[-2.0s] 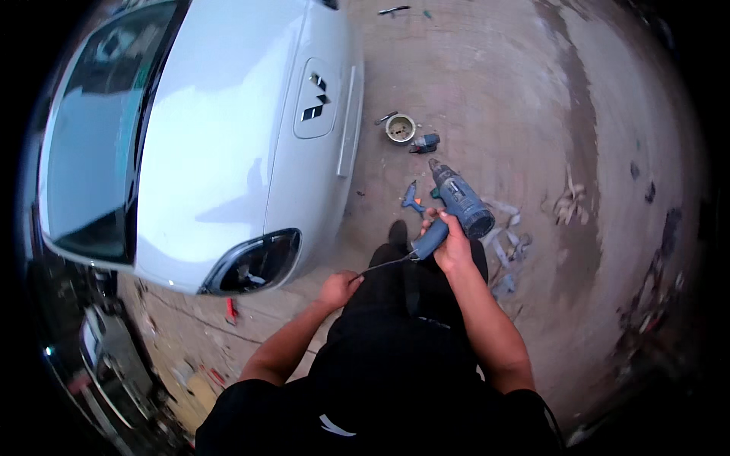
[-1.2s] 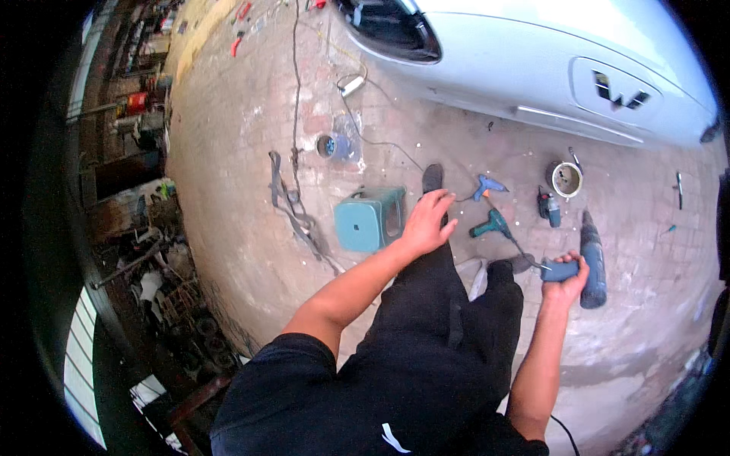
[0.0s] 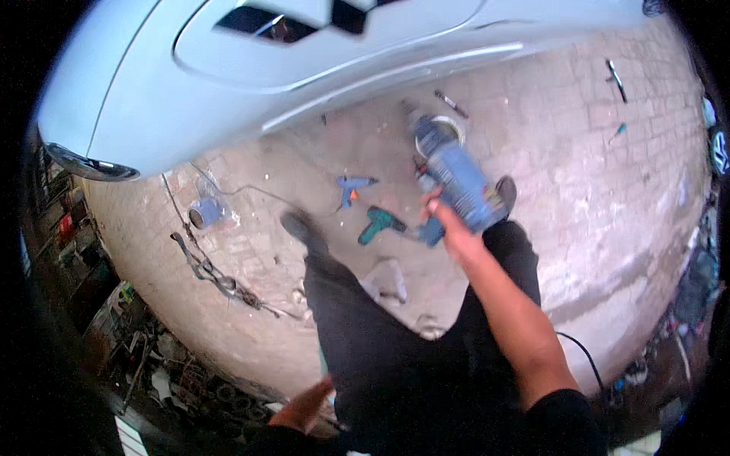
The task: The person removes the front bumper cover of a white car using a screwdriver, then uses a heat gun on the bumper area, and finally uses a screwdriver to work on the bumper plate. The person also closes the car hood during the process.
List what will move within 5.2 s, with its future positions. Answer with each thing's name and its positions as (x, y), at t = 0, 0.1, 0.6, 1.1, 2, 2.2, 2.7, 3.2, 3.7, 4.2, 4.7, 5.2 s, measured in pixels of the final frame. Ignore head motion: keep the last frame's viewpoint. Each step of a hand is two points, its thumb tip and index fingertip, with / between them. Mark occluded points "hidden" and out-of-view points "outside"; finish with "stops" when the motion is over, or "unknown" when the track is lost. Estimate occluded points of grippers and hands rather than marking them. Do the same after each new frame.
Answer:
blue corded heat gun: (459, 180) (449, 182) (456, 174) (454, 180) (440, 167) (476, 147) (392, 157) (449, 129) (374, 170) (417, 168) (434, 133) (410, 144)
green plastic stool: (325, 370) (408, 321) (472, 285) (468, 259) hidden hidden hidden (454, 275) stops
left hand: (340, 324)/(338, 320) (363, 328)/(362, 325) (412, 312)/(412, 312) (414, 290)/(416, 292) (409, 343)/(402, 345) (397, 336)/(393, 338) (397, 362)/(394, 360) (400, 242)/(398, 232) (371, 213)/(354, 199) (379, 221)/(370, 200) (375, 212)/(367, 193) (374, 353)/(379, 332)
right hand: (432, 203)/(433, 196) (438, 209)/(435, 200) (440, 210)/(439, 197) (438, 209)/(441, 199) (412, 182)/(419, 174) (440, 157)/(447, 150) (399, 180)/(400, 172) (428, 141)/(434, 143) (403, 172)/(401, 154) (419, 151)/(420, 136) (419, 151)/(425, 146) (419, 176)/(411, 157)

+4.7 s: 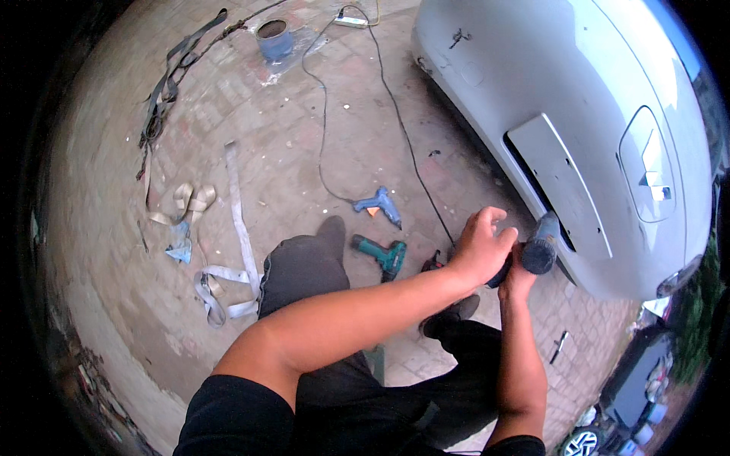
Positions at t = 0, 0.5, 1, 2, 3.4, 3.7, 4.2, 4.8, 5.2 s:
blue corded heat gun: (542, 245) (518, 233) (546, 257) (525, 227) (512, 218) (507, 215) (514, 225) (510, 217) (517, 224)
left hand: (511, 229)/(499, 215) (534, 333)/(502, 320) (555, 328)/(514, 330) (531, 255)/(516, 222) (519, 253)/(501, 212) (515, 249)/(496, 208) (510, 259)/(502, 214) (513, 257)/(500, 212) (514, 258)/(507, 215)
right hand: (515, 244)/(518, 246) (490, 256)/(500, 241) (518, 253)/(523, 254) (490, 249)/(504, 239) (488, 247)/(495, 238) (481, 249)/(493, 235) (484, 255)/(493, 245) (484, 251)/(492, 241) (489, 254)/(496, 245)

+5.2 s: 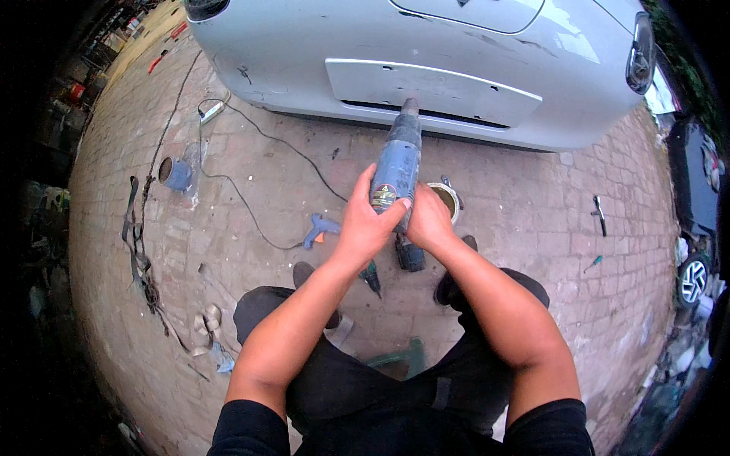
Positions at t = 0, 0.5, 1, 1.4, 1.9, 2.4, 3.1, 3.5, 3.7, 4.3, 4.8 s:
blue corded heat gun: (398, 163) (388, 162) (407, 163) (381, 161) (402, 164) (427, 163) (383, 155) (368, 160) (383, 161) (420, 161) (401, 157)
left hand: (403, 201)/(374, 168) (398, 201)/(366, 169) (413, 203)/(382, 166) (395, 197)/(361, 168) (409, 203)/(378, 166) (423, 206)/(403, 160) (391, 201)/(359, 163) (378, 201)/(347, 165) (388, 203)/(358, 168) (416, 198)/(394, 160) (399, 193)/(375, 159)
right hand: (404, 208)/(407, 195) (398, 207)/(400, 191) (409, 210)/(414, 196) (395, 203)/(398, 189) (404, 210)/(410, 197) (415, 210)/(423, 192) (393, 204)/(395, 188) (380, 206)/(382, 193) (383, 211)/(390, 197) (413, 214)/(417, 197) (396, 210)/(401, 196)

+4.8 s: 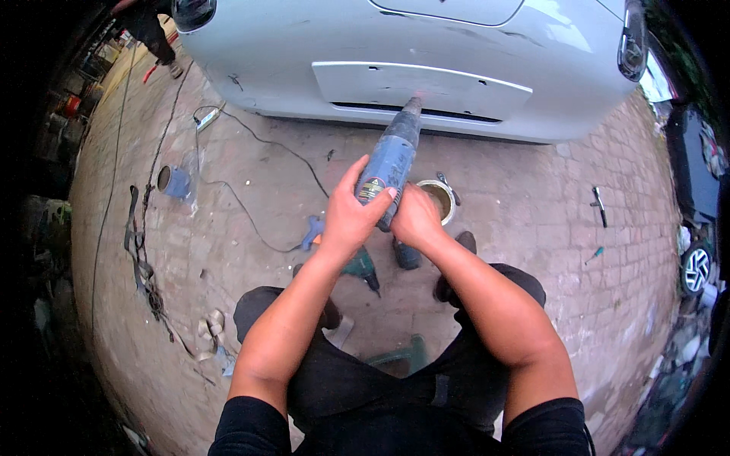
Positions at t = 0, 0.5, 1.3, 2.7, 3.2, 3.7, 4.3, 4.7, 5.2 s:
blue corded heat gun: (392, 156) (358, 160) (398, 159) (355, 161) (377, 159) (405, 159) (434, 158) (448, 155) (428, 161)
left hand: (391, 192)/(366, 159) (361, 196)/(333, 168) (397, 196)/(373, 161) (359, 196)/(331, 168) (379, 195)/(351, 164) (404, 194)/(378, 160) (432, 193)/(409, 157) (445, 191)/(424, 152) (428, 197)/(405, 159)
right hand: (390, 209)/(395, 195) (365, 210)/(369, 197) (391, 211)/(399, 196) (361, 207)/(368, 196) (377, 209)/(382, 196) (400, 210)/(405, 196) (421, 210)/(426, 194) (430, 202)/(439, 189) (417, 212)/(423, 199)

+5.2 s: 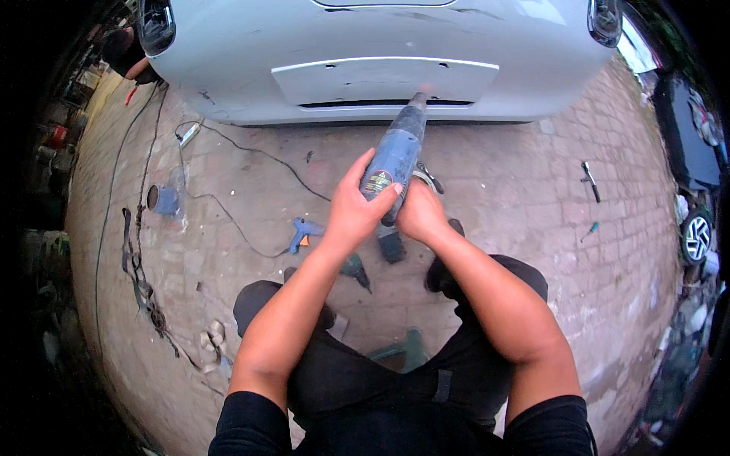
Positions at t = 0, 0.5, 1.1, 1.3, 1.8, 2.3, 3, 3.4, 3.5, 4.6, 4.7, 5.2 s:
blue corded heat gun: (396, 152) (344, 162) (320, 168) (327, 167) (331, 162) (326, 166) (328, 164) (344, 171) (346, 169) (338, 169) (339, 177) (341, 190)
teal-handled screwdriver: (591, 230) (591, 230) (591, 230) (591, 230) (591, 230) (591, 230) (591, 230) (591, 230) (591, 230) (554, 231) (553, 230) (498, 227)
left hand: (396, 188)/(372, 153) (344, 201)/(319, 169) (320, 207)/(295, 176) (327, 204)/(304, 175) (331, 199)/(309, 170) (326, 200)/(314, 176) (330, 203)/(311, 177) (341, 211)/(319, 175) (338, 213)/(316, 176) (361, 216)/(311, 187) (362, 219)/(312, 189) (350, 240)/(312, 202)
right hand: (392, 205)/(397, 191) (351, 211)/(356, 196) (329, 218)/(337, 203) (340, 213)/(343, 202) (343, 215)/(348, 202) (342, 214)/(347, 199) (343, 213)/(347, 199) (440, 205)/(450, 185) (484, 198)/(489, 185) (544, 238)/(547, 229) (547, 236)/(549, 230) (496, 230)/(497, 231)

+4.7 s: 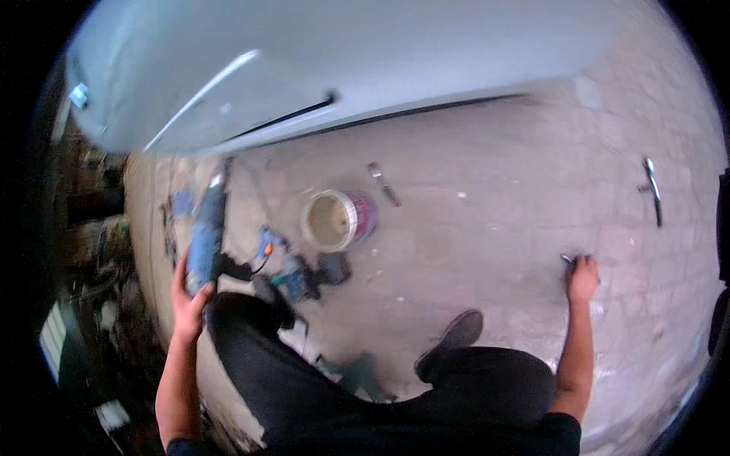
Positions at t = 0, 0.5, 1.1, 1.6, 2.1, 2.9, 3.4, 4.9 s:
blue corded heat gun: (206, 237) (208, 250) (189, 266) (174, 252) (171, 261) (164, 266) stops
teal-handled screwdriver: (577, 266) (471, 264) (337, 281) (219, 162) (222, 143) (227, 151) (220, 142) (212, 139)
left hand: (211, 286)/(190, 250) (211, 299)/(197, 258) (201, 303)/(193, 261) (183, 287)/(181, 250) (179, 298)/(175, 258) (171, 304)/(171, 266) stops
right hand: (571, 269)/(576, 261) (477, 261)/(484, 259) (316, 281)/(329, 268) (226, 157)/(237, 173) (230, 146)/(239, 160) (234, 150)/(248, 162) (228, 141)/(238, 155) (220, 137)/(226, 157)

